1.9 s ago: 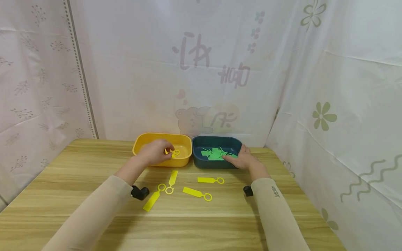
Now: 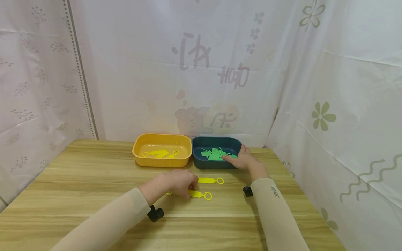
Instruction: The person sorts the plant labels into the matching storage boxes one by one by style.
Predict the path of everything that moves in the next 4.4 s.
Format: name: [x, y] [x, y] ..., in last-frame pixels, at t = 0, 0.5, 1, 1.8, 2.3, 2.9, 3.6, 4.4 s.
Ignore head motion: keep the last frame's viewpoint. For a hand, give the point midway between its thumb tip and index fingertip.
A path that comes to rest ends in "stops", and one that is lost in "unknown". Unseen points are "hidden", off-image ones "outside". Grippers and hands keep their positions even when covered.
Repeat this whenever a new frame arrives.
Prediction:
yellow plant label with ring: [198, 195] [197, 195] [197, 196] [200, 170] [188, 144] [165, 130] [147, 151] hidden
left hand: [198, 193] [198, 195] [196, 195] [200, 173] [189, 150] [168, 135] [153, 139] [171, 145]

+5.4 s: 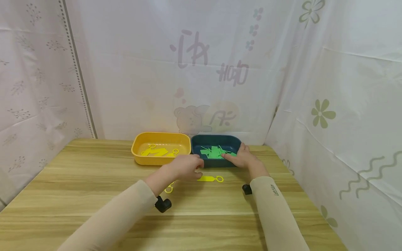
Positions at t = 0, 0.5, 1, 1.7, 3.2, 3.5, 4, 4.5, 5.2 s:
yellow plant label with ring: [210, 178] [210, 179] [212, 183] [212, 185] [178, 125] [171, 129] [172, 152] [172, 152] hidden
left hand: [208, 173] [207, 182] [207, 183] [207, 182] [174, 134] [168, 136] [167, 139] [173, 141] [186, 164]

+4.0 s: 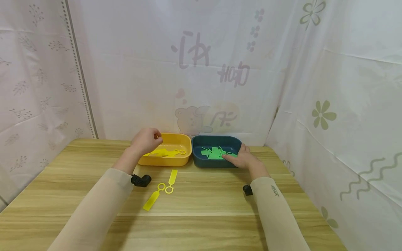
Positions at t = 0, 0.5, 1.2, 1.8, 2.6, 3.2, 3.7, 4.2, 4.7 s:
yellow plant label with ring: [171, 181] [171, 181] [171, 181] [172, 181] [179, 181] [184, 183] [186, 182] [189, 170] [189, 149]
left hand: [168, 139] [174, 141] [186, 164] [181, 180] [184, 184] [189, 185] [191, 183] [194, 173] [193, 153]

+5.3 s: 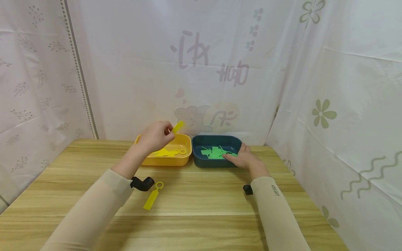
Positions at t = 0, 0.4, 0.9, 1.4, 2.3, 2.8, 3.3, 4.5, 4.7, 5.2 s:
yellow plant label with ring: [174, 130] [163, 131] [148, 152] hidden hidden hidden hidden hidden hidden hidden
yellow plant label with ring: [153, 196] [153, 196] [153, 196] [153, 196] [153, 196] [153, 196] [156, 197] [167, 197] [170, 194] [172, 191]
left hand: [179, 134] [169, 134] [163, 136] [164, 140] [172, 172] [161, 195] [163, 195] [176, 196] [178, 195] [172, 192]

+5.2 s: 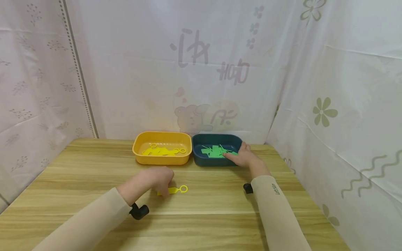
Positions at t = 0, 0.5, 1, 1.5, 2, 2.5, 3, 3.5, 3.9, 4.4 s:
yellow plant label with ring: [172, 190] [175, 190] [175, 188] [175, 184] [183, 174] [185, 141] [171, 123] [163, 124] [159, 131] [158, 150]
left hand: [173, 191] [174, 191] [175, 190] [178, 186] [183, 177] [186, 146] [175, 129] [166, 129] [165, 131] [165, 135]

